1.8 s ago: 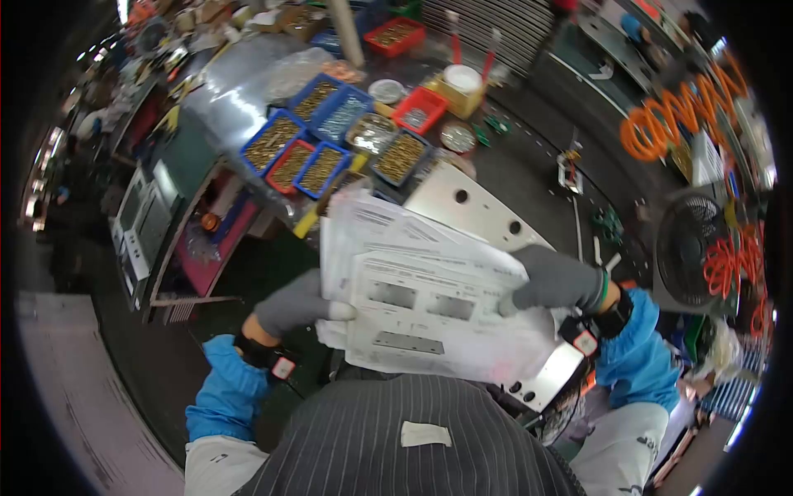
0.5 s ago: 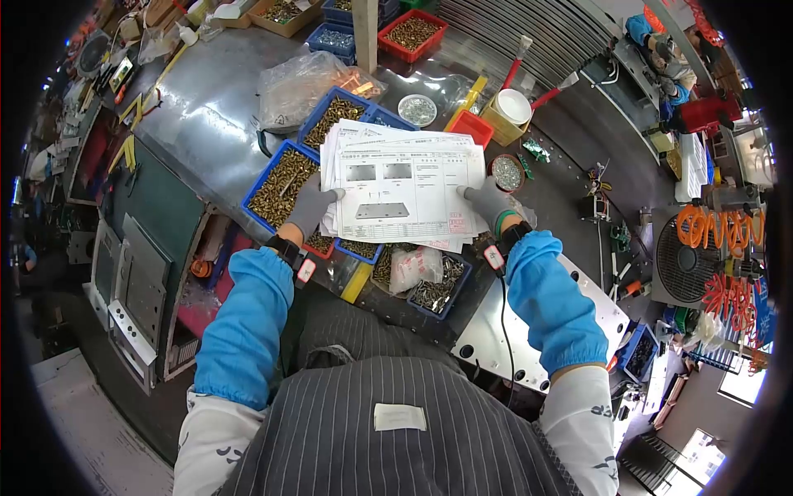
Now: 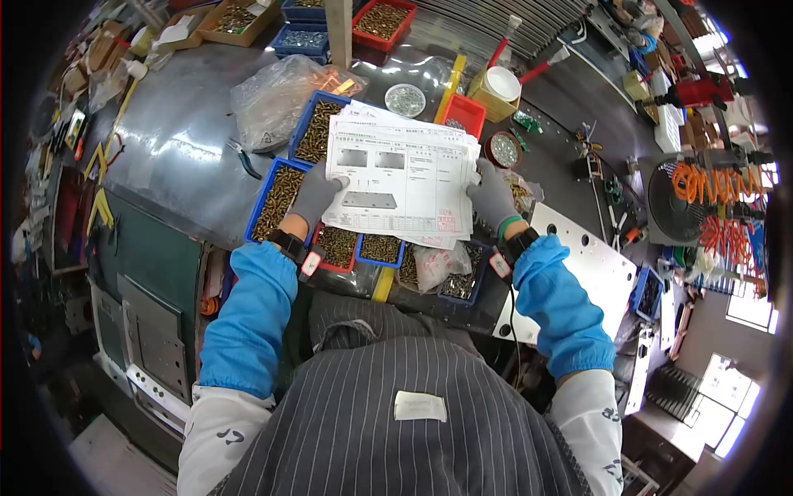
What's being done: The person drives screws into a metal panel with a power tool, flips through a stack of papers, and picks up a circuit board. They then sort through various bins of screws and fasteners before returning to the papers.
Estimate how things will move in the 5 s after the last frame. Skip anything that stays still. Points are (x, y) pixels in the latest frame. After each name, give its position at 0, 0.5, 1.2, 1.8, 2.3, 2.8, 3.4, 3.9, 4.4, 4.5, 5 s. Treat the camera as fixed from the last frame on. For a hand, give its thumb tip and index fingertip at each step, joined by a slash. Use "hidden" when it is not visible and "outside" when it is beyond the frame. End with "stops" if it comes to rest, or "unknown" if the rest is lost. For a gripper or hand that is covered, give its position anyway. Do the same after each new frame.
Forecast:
stack of printed papers: (401, 174) (395, 167) (394, 158) (394, 158) (394, 158) (404, 168) (406, 172) (398, 167) stops
printed sheet with panel drawing: (398, 181) (393, 182) (390, 191) (392, 213) (392, 182) (408, 179) (407, 174) (394, 171) stops
small plastic bag with red print: (441, 264) (441, 264) (441, 264) (441, 264) (441, 264) (441, 264) (441, 264) (425, 257) (420, 165) stops
left hand: (346, 180)/(345, 164) (337, 172)/(327, 148) (323, 163)/(323, 150) (313, 170)/(322, 166) (333, 150)/(326, 132) (430, 133)/(429, 115) (419, 119)/(421, 96) (309, 190)/(313, 168) (297, 222)/(298, 201) (278, 219)/(279, 198) (272, 159)/(277, 153)
right hand: (465, 187)/(478, 166) (464, 153)/(466, 147) (481, 167)/(481, 166) (473, 177)/(475, 167) (479, 178)/(485, 172) (402, 245)/(407, 237) (468, 234)/(474, 219) (438, 258)/(446, 248) (442, 140)/(437, 132) (442, 138)/(439, 125) (476, 173)/(488, 153)

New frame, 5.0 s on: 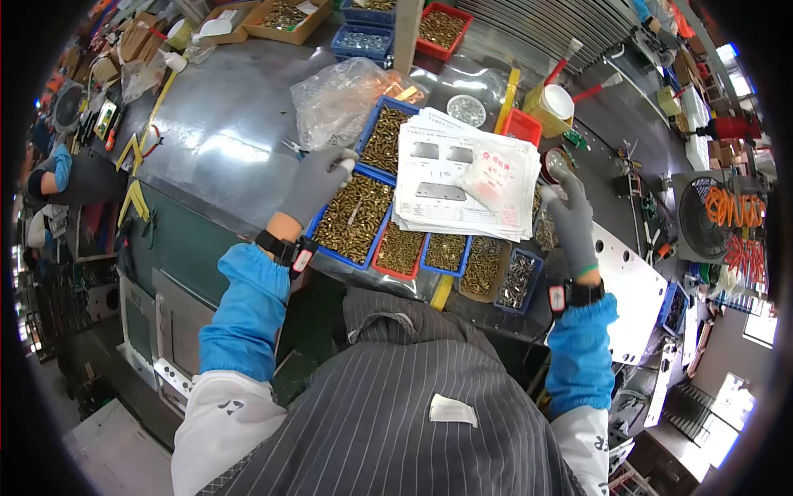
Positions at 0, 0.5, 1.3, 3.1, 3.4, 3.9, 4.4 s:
left hand: (349, 163)/(353, 157) (391, 206)/(389, 205) (343, 200)/(344, 192) (133, 16)/(147, 6) (232, 4)/(247, 1) outside (344, 2)/(353, 11)
right hand: (548, 193)/(557, 174) (566, 284)/(569, 267) (572, 277)/(571, 262) unknown

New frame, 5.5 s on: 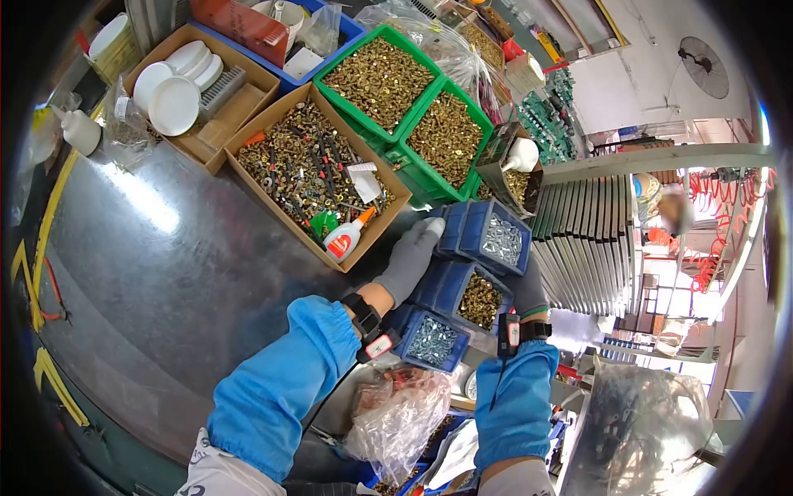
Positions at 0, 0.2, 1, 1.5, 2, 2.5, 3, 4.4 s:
stack of blue bins with silver screws: (493, 237) (478, 232) (416, 282) (428, 296) (508, 222) (495, 244) (505, 249) hidden
gray-blue bin of long silver standoffs: (446, 228) (425, 230) (376, 270) (366, 280) (380, 268) (380, 268) (380, 268) outside
left hand: (437, 225)/(440, 225) (416, 233)/(418, 227) (381, 326)/(364, 303) (410, 341)/(382, 319) (473, 219)/(449, 219) (474, 232)/(460, 239) (407, 309)/(416, 307) outside
right hand: (497, 262)/(503, 241) (521, 228)/(495, 228) (442, 236)/(429, 217) (462, 238)/(429, 223) (552, 207)/(517, 201) (522, 239)/(504, 240) (558, 244)/(548, 236) outside

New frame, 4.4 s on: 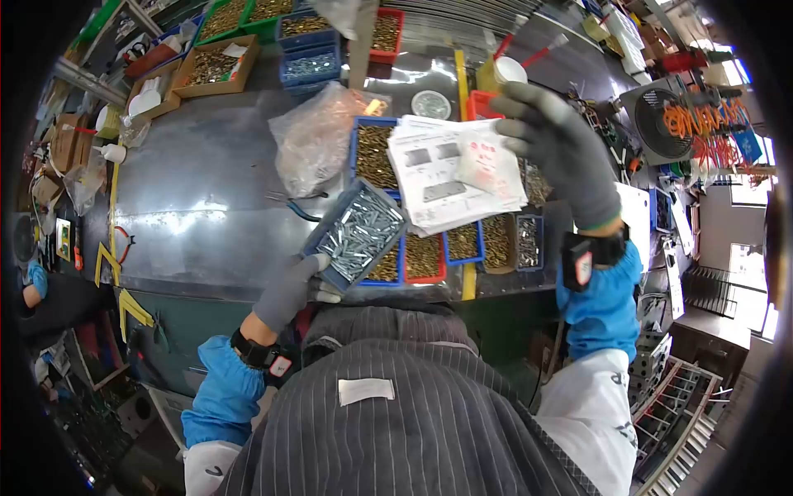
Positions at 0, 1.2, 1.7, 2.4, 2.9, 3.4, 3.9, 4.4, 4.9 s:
gray-blue bin of long silver standoffs: (357, 233) (503, 245) (503, 246) (492, 264) (510, 247) (507, 240) stops
black and yellow pneumatic screwdriver: hidden hidden hidden (713, 226) (713, 253) (712, 240) (710, 242) (708, 244) (695, 245)
left hand: (324, 257)/(332, 263) (505, 268)/(502, 266) (504, 265)/(501, 270) (493, 296)/(491, 293) (509, 266)/(506, 268) (520, 251)/(517, 226) (507, 237)/(504, 232) (515, 243)/(512, 227) (512, 233)/(522, 245)
right hand: (553, 101)/(504, 92) (717, 172)/(715, 163) (710, 118)/(710, 114) (723, 231)/(725, 214) (721, 250)/(722, 226) (718, 240)/(723, 217) (728, 246)/(730, 227) (712, 242)/(715, 216) (697, 244)/(700, 213)

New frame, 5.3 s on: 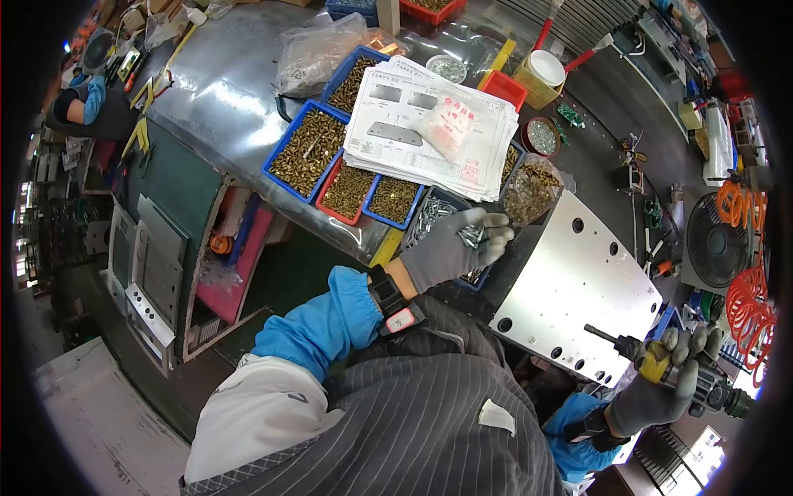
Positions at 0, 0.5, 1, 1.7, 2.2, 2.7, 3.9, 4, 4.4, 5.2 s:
black and yellow pneumatic screwdriver: (679, 372) (665, 380) (662, 386) (663, 386) (657, 377) (654, 357) (681, 421) (684, 404) (689, 340) (686, 331)
handful of silver standoffs: (471, 234) (525, 298) (548, 332) (541, 323) (533, 325) (525, 311) (549, 301) (559, 314) (589, 342) (594, 339)
silver standoff: hidden hidden hidden hidden hidden (562, 311) (644, 359) (641, 347) (630, 304) (628, 303)
left hand: (479, 214)/(503, 222) (544, 279)/(553, 285) (572, 316)/(571, 322) (567, 304)/(570, 307) (561, 309)/(559, 317) (553, 296)/(558, 306) (578, 284)/(573, 278) (586, 298)/(581, 292) (609, 329)/(607, 324) (614, 328)/(613, 324)
right hand: (686, 370)/(711, 324) (672, 379)/(695, 353) (665, 385)/(687, 360) (667, 380)/(685, 355) (660, 368)/(683, 339) (660, 345)/(675, 318) (683, 403)/(692, 402) (685, 384)/(695, 383) (683, 322)/(693, 317) (680, 313)/(690, 307)

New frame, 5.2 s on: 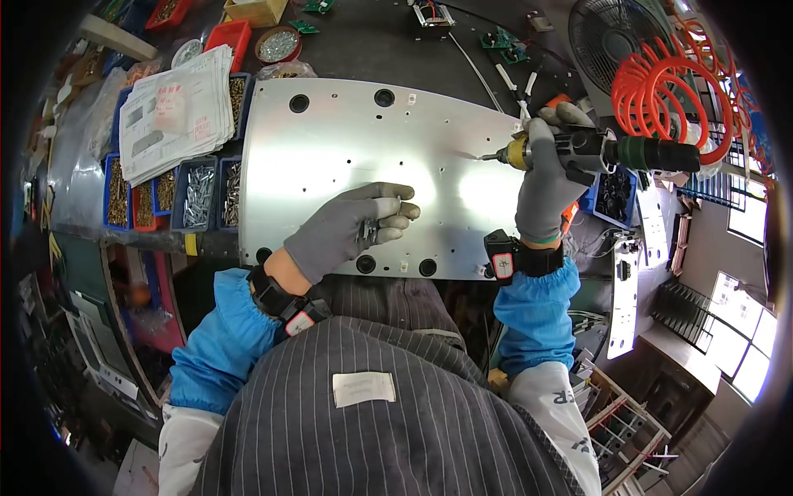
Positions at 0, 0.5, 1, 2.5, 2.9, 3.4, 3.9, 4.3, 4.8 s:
black and yellow pneumatic screwdriver: (576, 151) (580, 159) (616, 234) (613, 173) (617, 230) (600, 254) (567, 269) (564, 268) (592, 300)
handful of silver standoffs: (369, 231) (379, 218) (433, 232) (449, 226) (453, 239) (437, 242) (411, 246) (411, 252) (438, 257)
silver standoff: hidden hidden (464, 202) (524, 169) stops
silver standoff: hidden hidden hidden hidden (477, 215) (478, 231) (462, 231) (460, 232) (468, 233)
left hand: (395, 201)/(411, 195) (406, 182)/(420, 179) (463, 198)/(471, 206) (475, 201)/(479, 202) (483, 214)/(485, 216) (460, 220)/(466, 218) (434, 224)/(446, 218) (435, 229)/(445, 227) (461, 220)/(472, 236)
right hand: (538, 124)/(559, 107) (546, 133)/(570, 112) (597, 210)/(624, 183) (591, 148)/(606, 135) (606, 209)/(620, 178) (586, 233)/(601, 206) (530, 236)/(560, 211) (520, 232)/(558, 211) (580, 276)/(612, 243)

